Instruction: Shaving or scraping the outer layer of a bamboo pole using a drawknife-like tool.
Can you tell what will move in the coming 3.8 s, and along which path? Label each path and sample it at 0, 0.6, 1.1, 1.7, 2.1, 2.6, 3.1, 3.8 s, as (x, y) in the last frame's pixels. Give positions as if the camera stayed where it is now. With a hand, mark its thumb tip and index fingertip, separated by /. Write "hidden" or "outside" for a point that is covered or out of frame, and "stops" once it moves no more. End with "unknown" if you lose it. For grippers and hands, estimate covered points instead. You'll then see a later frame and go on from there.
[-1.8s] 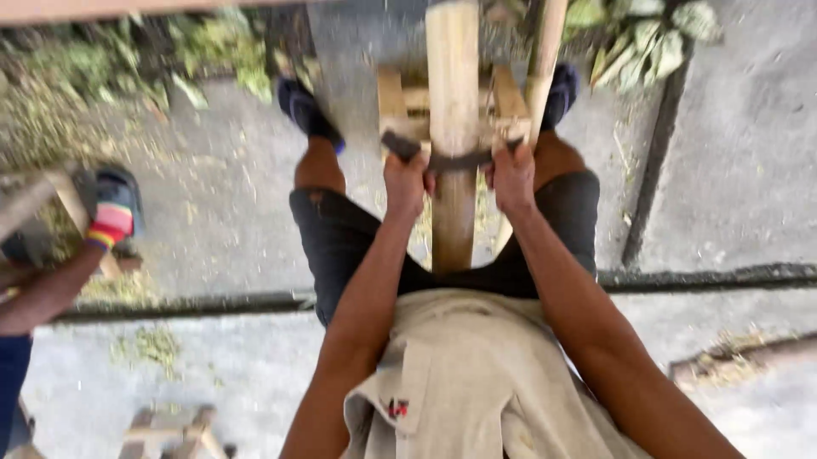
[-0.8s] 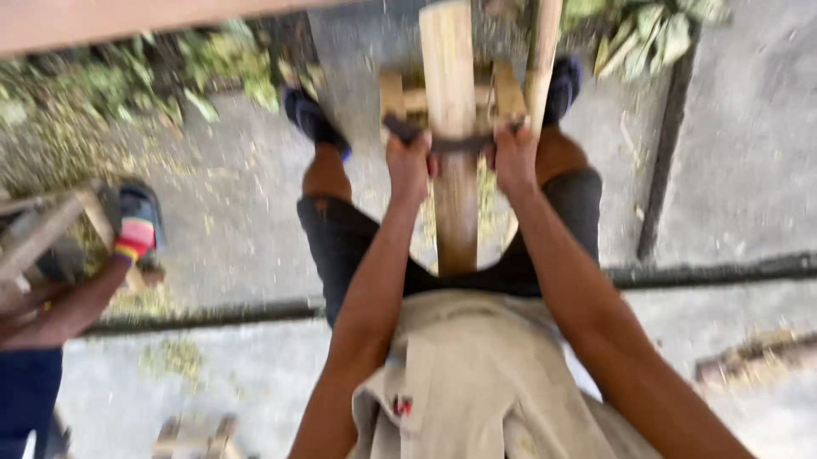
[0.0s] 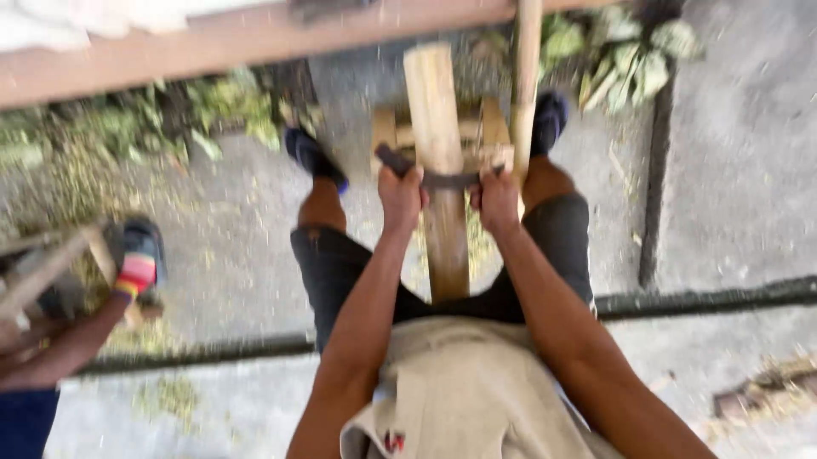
curved metal scraping blade: (446, 181) (440, 178) (441, 202) (440, 158) (438, 154) (439, 167) (437, 161) (436, 150)
left hand: (421, 153)/(409, 149) (411, 165)/(405, 161) (412, 172)/(406, 167) (419, 182)/(410, 162) (418, 167)/(408, 168) (420, 177)/(408, 173) stops
right hand: (483, 153)/(480, 158) (481, 167)/(478, 168) (477, 160)/(473, 165) (483, 140)/(483, 145) (465, 148)/(472, 152) (473, 159)/(476, 151) (471, 158)/(476, 150) (467, 163)/(475, 158)

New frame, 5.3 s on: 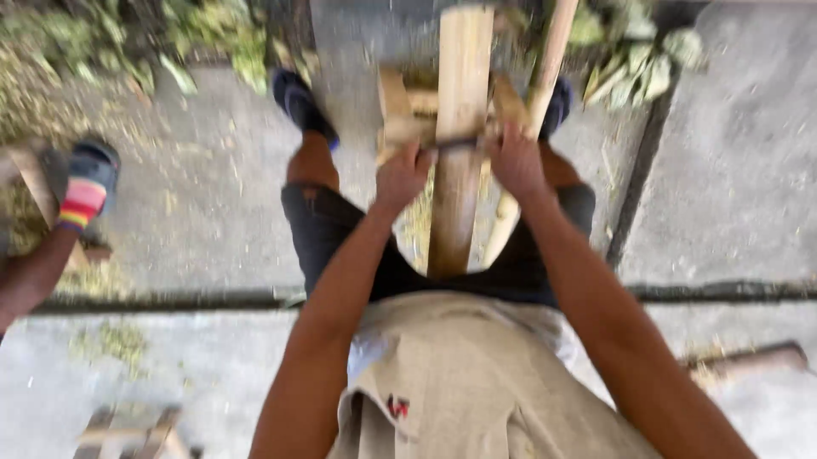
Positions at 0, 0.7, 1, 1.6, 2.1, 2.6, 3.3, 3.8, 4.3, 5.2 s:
curved metal scraping blade: (454, 143) (414, 162) (299, 178) (307, 149) (323, 143) (341, 145) (378, 152) (409, 156) (367, 168) (353, 125)
thick scraped bamboo pole: (458, 140) (458, 140) (458, 140) (458, 140) (458, 140) (494, 151) (481, 145) (474, 146) (471, 151) (470, 108)
left hand: (433, 142)/(423, 143) (386, 185)/(378, 191) (304, 213)/(313, 221) (313, 192)/(322, 201) (327, 183)/(333, 191) (342, 183)/(341, 193) (372, 188)/(367, 195) (399, 195)/(394, 201) (369, 214)/(368, 213) (357, 172)/(360, 177)
right hand: (486, 139)/(508, 107) (500, 145)/(508, 128) (455, 162)/(446, 132) (434, 193)/(441, 157) (457, 167)/(460, 131) (454, 206)/(483, 166) (449, 209)/(481, 182) (443, 213)/(482, 182) (449, 219)/(489, 183) (458, 175)/(458, 145)

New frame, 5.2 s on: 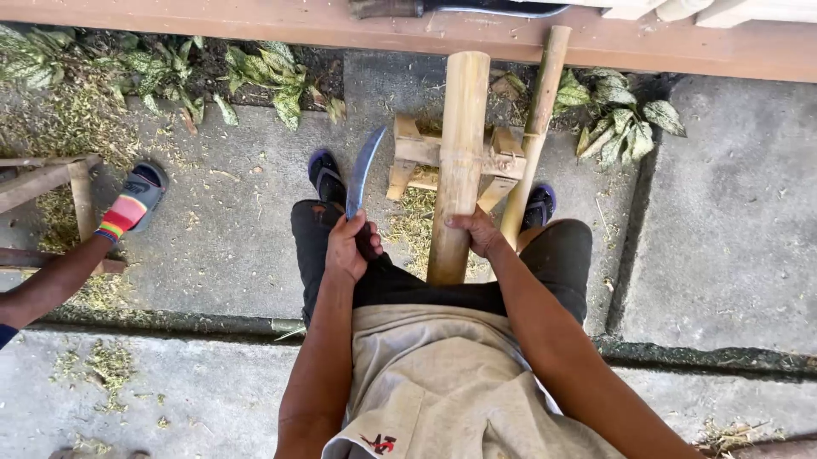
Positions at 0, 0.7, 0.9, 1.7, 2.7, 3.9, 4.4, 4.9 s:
curved metal scraping blade: (361, 172) (376, 159) (377, 154) (383, 165) (446, 223) (460, 241) (460, 223) (451, 138)
thick scraped bamboo pole: (460, 166) (451, 149) (455, 148) (453, 159) (458, 176) stops
left hand: (362, 211)/(363, 217) (373, 196)/(372, 202) (372, 198)/(370, 206) (380, 198)/(378, 206) (421, 243)/(423, 229) (432, 228)/(424, 227) (431, 209)/(424, 210) (423, 126)/(415, 129)
right hand: (448, 222)/(450, 199) (429, 211)/(452, 193) (432, 210)/(454, 195) (430, 213)/(460, 195) (487, 192)/(474, 207) (505, 233)/(491, 231) (504, 214)/(493, 215) (495, 121)/(489, 129)

